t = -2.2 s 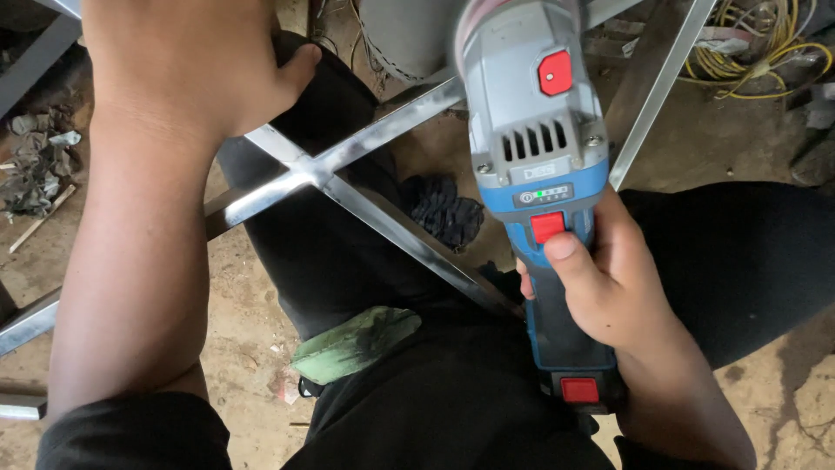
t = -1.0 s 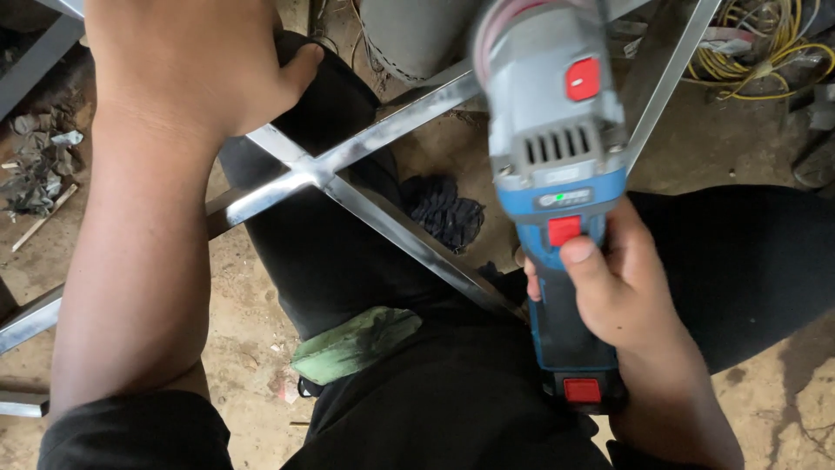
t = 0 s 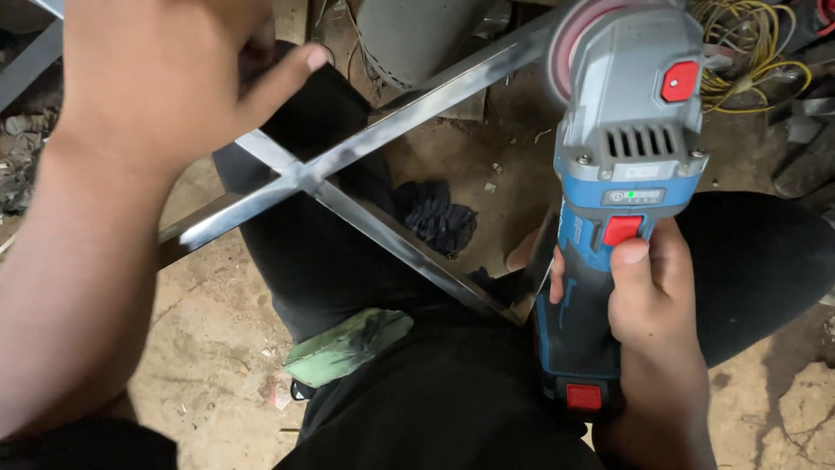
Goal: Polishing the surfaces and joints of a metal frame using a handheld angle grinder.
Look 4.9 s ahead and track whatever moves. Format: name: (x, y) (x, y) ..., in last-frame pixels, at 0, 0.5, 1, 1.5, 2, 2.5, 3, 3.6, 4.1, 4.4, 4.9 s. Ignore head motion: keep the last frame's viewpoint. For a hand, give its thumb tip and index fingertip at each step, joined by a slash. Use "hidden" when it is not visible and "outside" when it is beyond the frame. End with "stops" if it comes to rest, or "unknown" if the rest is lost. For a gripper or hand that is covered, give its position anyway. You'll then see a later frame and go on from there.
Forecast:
blue and grey cordless angle grinder: (626, 202) (639, 210) (598, 210) (568, 210) (528, 220) (492, 236) (518, 219) (598, 183) (574, 214) (630, 189) (595, 208)
cross-braced metal frame: (304, 176) (310, 173) (337, 165) (344, 161) (350, 154) (354, 152) (355, 153) (346, 158) (345, 162) stops
left hand: (304, 44)/(239, 48) (260, 162)/(246, 93) (276, 124)/(262, 68) (285, 127)/(279, 69) (290, 130)/(286, 61) (296, 128)/(291, 63) (300, 124)/(296, 64) (295, 124)/(285, 64) (301, 127)/(280, 63) stops
right hand: (630, 238)/(586, 204) (637, 258)/(602, 203) (603, 250)/(576, 206) (571, 251)/(551, 209) (539, 259)/(529, 208) (509, 275)/(499, 201) (530, 260)/(521, 200) (601, 222)/(582, 200) (585, 253)/(571, 209) (628, 233)/(610, 204) (604, 247)/(593, 206)

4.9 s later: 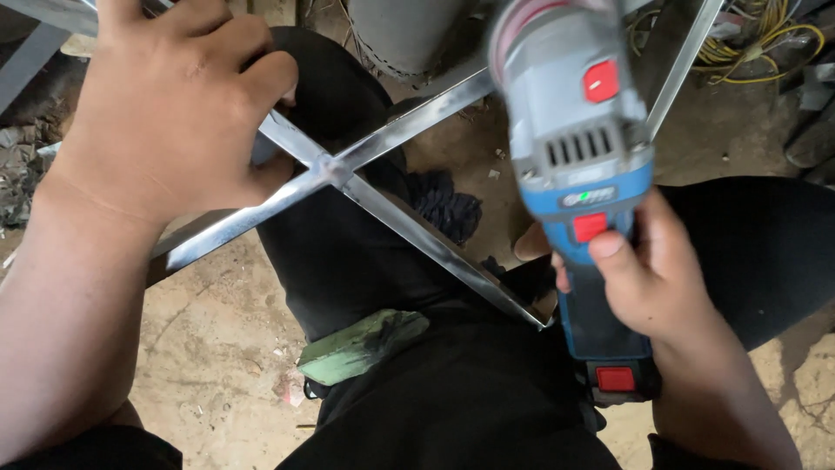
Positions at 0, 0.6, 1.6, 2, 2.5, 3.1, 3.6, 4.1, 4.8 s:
blue and grey cordless angle grinder: (586, 198) (542, 225) (478, 260) (530, 231) (473, 270) (472, 267) (474, 252) (492, 237) (483, 238)
cross-braced metal frame: (333, 170) (336, 167) (343, 164) (337, 166) (338, 162) (341, 162) stops
left hand: (289, 131)/(259, 70) (292, 127)/(264, 67) (287, 127)/(278, 71) (290, 124)/(267, 70) (284, 127)/(275, 68) (290, 125)/(278, 69) (300, 121)/(298, 58) (298, 116)/(305, 42) (297, 127)/(301, 49)
right hand: (597, 238)/(585, 196) (554, 262)/(544, 193) (502, 294)/(481, 218) (543, 271)/(534, 197) (505, 300)/(474, 238) (502, 296)/(474, 237) (502, 284)/(480, 225) (515, 272)/(496, 200) (506, 274)/(490, 210)

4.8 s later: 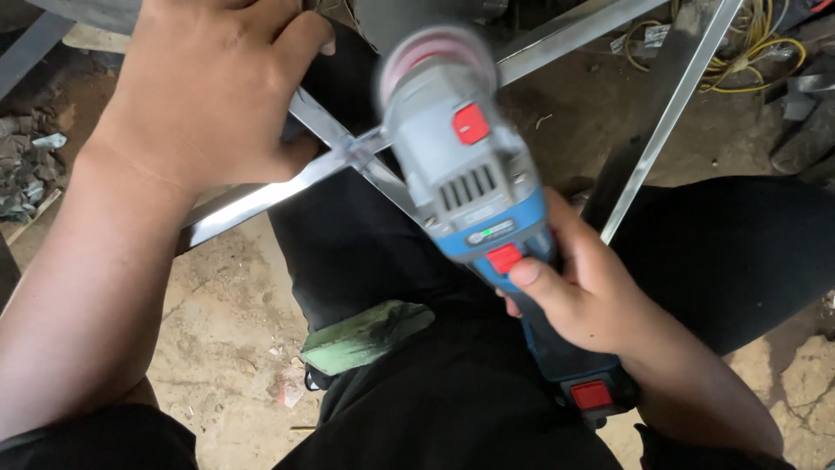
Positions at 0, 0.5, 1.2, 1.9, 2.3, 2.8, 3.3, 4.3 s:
blue and grey cordless angle grinder: (489, 234) (558, 225) (588, 225) (540, 225) (521, 238) (545, 218) (537, 216) (626, 181)
cross-braced metal frame: (352, 153) (337, 160) (377, 141) (399, 134) stops
left hand: (304, 120)/(311, 41) (301, 121)/(284, 20) (327, 126)/(322, 35) (349, 115)/(344, 18) (350, 117)/(347, 21) (349, 115)/(351, 19) unknown
right hand: (512, 270)/(496, 207) (570, 268)/(553, 211) (601, 274)/(577, 241) (556, 268)/(535, 219) (540, 278)/(522, 224) (557, 264)/(540, 218) (550, 264)/(534, 217) (634, 222)/(605, 204)

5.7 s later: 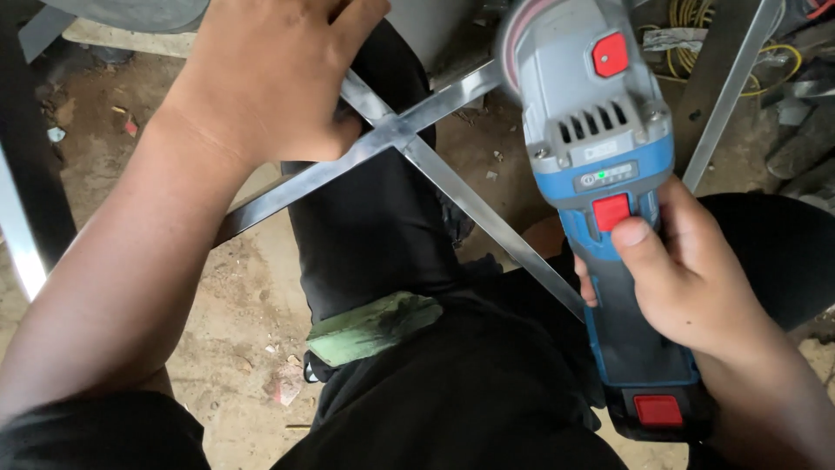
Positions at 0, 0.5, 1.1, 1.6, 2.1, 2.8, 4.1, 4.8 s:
blue and grey cordless angle grinder: (607, 185) (577, 194) (567, 206) (676, 150) (635, 197) (780, 171) (757, 160) outside
cross-braced metal frame: (395, 129) (393, 130) (385, 148) (377, 156) (374, 171) (369, 173) stops
left hand: (346, 115)/outside (357, 118)/(392, 32) (343, 129)/(385, 50) (345, 144)/(381, 73) (352, 150)/(380, 88) (341, 149)/(375, 91) (333, 148)/(370, 94) (341, 144)/(375, 86)
right hand: (617, 226)/(593, 195) (601, 241)/(574, 197) (594, 249)/(573, 197) (686, 187)/(661, 165) (658, 239)/(634, 185) (786, 200)/(743, 184) (776, 192)/(732, 169) outside/(802, 132)

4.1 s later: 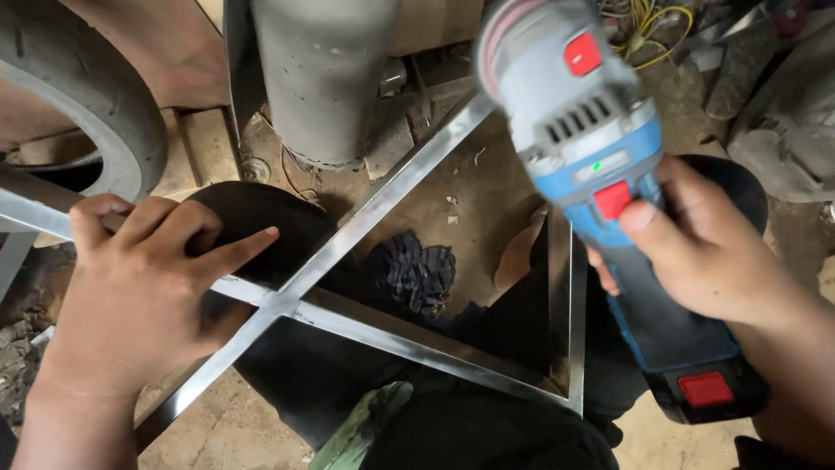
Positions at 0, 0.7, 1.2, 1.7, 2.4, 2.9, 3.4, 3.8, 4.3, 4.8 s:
blue and grey cordless angle grinder: (607, 185) (674, 137) (527, 258) (435, 343) (430, 351) (424, 349) (465, 304) (436, 339) (433, 346) (436, 337)
cross-braced metal frame: (280, 303) (283, 303) (292, 300) (294, 295) (294, 290) (293, 288) (297, 285) (298, 283) stops
left hand: (247, 292)/(262, 235) (252, 287)/(262, 227) (248, 289)/(270, 228) (246, 285)/(249, 211) (265, 284)/(241, 204) (257, 278)/(242, 203) (265, 271)/(241, 199) (250, 273)/(245, 198) (254, 272)/(248, 194) (252, 265)/(249, 194)
right hand: (627, 216)/(596, 193) (684, 153)/(647, 136) (551, 293)/(527, 258) (466, 376)/(435, 305) (456, 382)/(431, 316) (452, 382)/(427, 316) (484, 339)/(461, 291) (460, 373)/(432, 305) (459, 375)/(428, 313) (460, 372)/(430, 302)

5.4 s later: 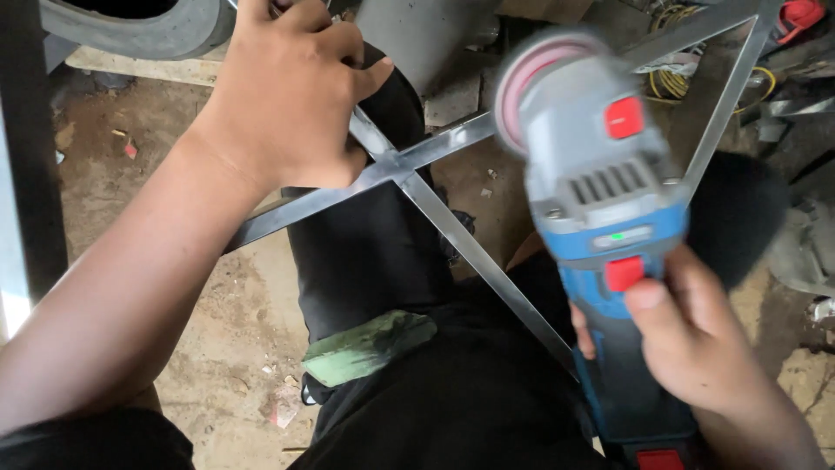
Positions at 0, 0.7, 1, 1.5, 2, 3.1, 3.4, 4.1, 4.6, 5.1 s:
blue and grey cordless angle grinder: (621, 245) (603, 237) (578, 241) (604, 229) (580, 236) (554, 250) (595, 224) (588, 227) (614, 210) (583, 225)
cross-braced metal frame: (394, 166) (435, 149) (436, 149) (439, 149) (438, 147) (434, 150) (436, 153) (431, 155) stops
left hand: (349, 140)/(375, 65) (382, 118)/(385, 64) (391, 115)/(386, 69) (393, 104)/(388, 67) (385, 111)/(387, 57) (388, 121)/(394, 54) (389, 126)/(394, 48) (385, 124)/(402, 47) (386, 124)/(400, 46) (383, 128)/(395, 45)
right hand: (630, 284)/(598, 248) (613, 268)/(583, 230) (589, 272)/(561, 236) (610, 257)/(582, 221) (591, 267)/(568, 228) (572, 282)/(545, 235) (606, 250)/(581, 217) (602, 257)/(581, 222) (625, 234)/(596, 209) (600, 255)/(575, 216)

